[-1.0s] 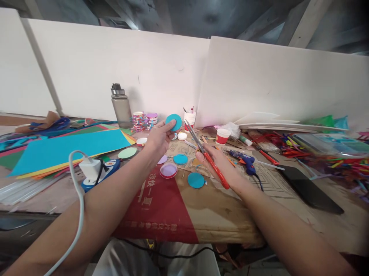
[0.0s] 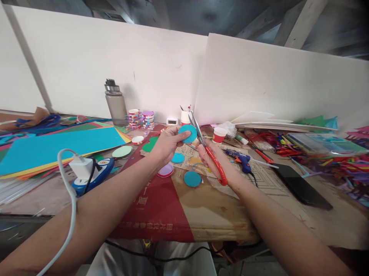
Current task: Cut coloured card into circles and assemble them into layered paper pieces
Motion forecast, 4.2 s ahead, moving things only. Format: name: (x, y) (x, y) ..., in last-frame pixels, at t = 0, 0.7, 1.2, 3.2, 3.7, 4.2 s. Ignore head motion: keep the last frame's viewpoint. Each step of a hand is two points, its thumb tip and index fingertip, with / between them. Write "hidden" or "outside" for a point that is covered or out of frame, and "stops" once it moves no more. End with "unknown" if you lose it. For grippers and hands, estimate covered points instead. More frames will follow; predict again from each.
blue card circle: (187, 134) (188, 135) (186, 134) (183, 138) (192, 164) (191, 163)
left hand: (193, 133)/(190, 134) (194, 133)/(190, 134) (191, 133)/(188, 134) (188, 140)/(185, 140) (195, 167)/(193, 163) (193, 164)/(187, 167)

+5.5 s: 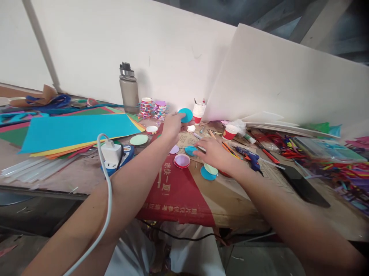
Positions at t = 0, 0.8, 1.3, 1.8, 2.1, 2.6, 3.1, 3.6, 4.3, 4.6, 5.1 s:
blue card circle: (185, 115) (178, 110) (188, 121) (199, 129) (201, 129) (200, 129) hidden hidden hidden hidden hidden
green and blue card circle: (191, 151) (191, 151) (201, 139) (209, 125) (204, 125) (201, 127) (206, 128) stops
left hand: (187, 114)/(186, 115) (179, 110)/(182, 109) (190, 121)/(189, 120) (202, 126)/(203, 128) (200, 120)/(206, 127) (201, 123)/(201, 126) (209, 123)/(206, 128) (208, 121)/(207, 128) (212, 125)/(207, 127) stops
right hand: (194, 151)/(194, 148) (192, 153)/(192, 149) (205, 135)/(203, 142) (212, 126)/(210, 128) (214, 128)/(207, 126) (204, 132)/(201, 127) (210, 127)/(208, 129) stops

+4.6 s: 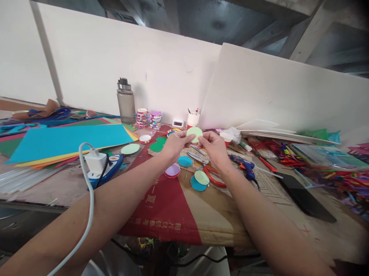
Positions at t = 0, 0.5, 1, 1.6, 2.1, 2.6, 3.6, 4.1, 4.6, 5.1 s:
red-handled scissors: (206, 166) (206, 166) (206, 166) (206, 166) (206, 166) (206, 164) (210, 146) (216, 148) (213, 148) (210, 149)
green and blue card circle: (194, 134) (195, 135) (195, 134) (194, 136) (184, 132) (167, 120) (189, 129) (195, 132) stops
left hand: (199, 135)/(197, 135) (201, 134)/(197, 137) (200, 135)/(197, 136) (197, 135)/(196, 137) (189, 131)/(187, 132) (170, 119)/(168, 119) (194, 128)/(190, 129) (200, 131)/(197, 132) stops
right hand: (198, 137)/(199, 139) (199, 136)/(199, 139) (199, 137)/(200, 138) (197, 137)/(199, 140) (203, 147)/(204, 147) (221, 174)/(216, 163) (203, 154)/(202, 140) (203, 147)/(205, 151) unknown

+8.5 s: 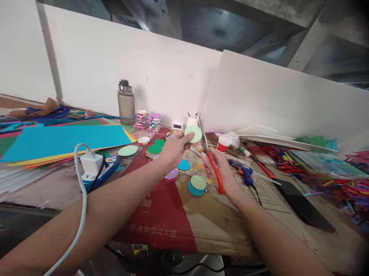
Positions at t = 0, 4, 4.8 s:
green and blue card circle: (193, 134) (210, 147) (193, 136)
left hand: (198, 134)/(196, 134) (216, 149)/(210, 147) (199, 135)/(194, 133)

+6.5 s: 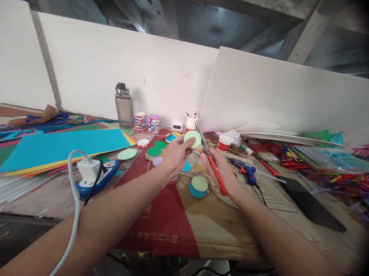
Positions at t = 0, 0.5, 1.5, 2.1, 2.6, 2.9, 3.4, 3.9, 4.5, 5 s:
red-handled scissors: (209, 156) (209, 155) (210, 156) (210, 157) (208, 158) (218, 147) (227, 143) (214, 153) (209, 155) (208, 156)
green and blue card circle: (193, 140) (192, 138) (192, 139) (191, 141) (189, 141) (198, 154) (206, 153) (196, 141) (193, 139) (192, 139)
left hand: (199, 137)/(195, 136) (200, 137)/(196, 136) (199, 139)/(197, 136) (198, 141)/(196, 139) (196, 143)/(195, 142) (204, 158)/(202, 157) (213, 156)/(209, 154) (203, 140)/(199, 140) (200, 138)/(195, 136) (200, 138)/(194, 138)
right hand: (199, 155)/(198, 157) (199, 157)/(202, 159) (199, 157)/(204, 161) (200, 157)/(205, 161) (198, 159)/(205, 164) (203, 153)/(207, 148) (209, 149)/(218, 143) (205, 151)/(206, 150) (199, 155)/(197, 154) (198, 156)/(196, 155)

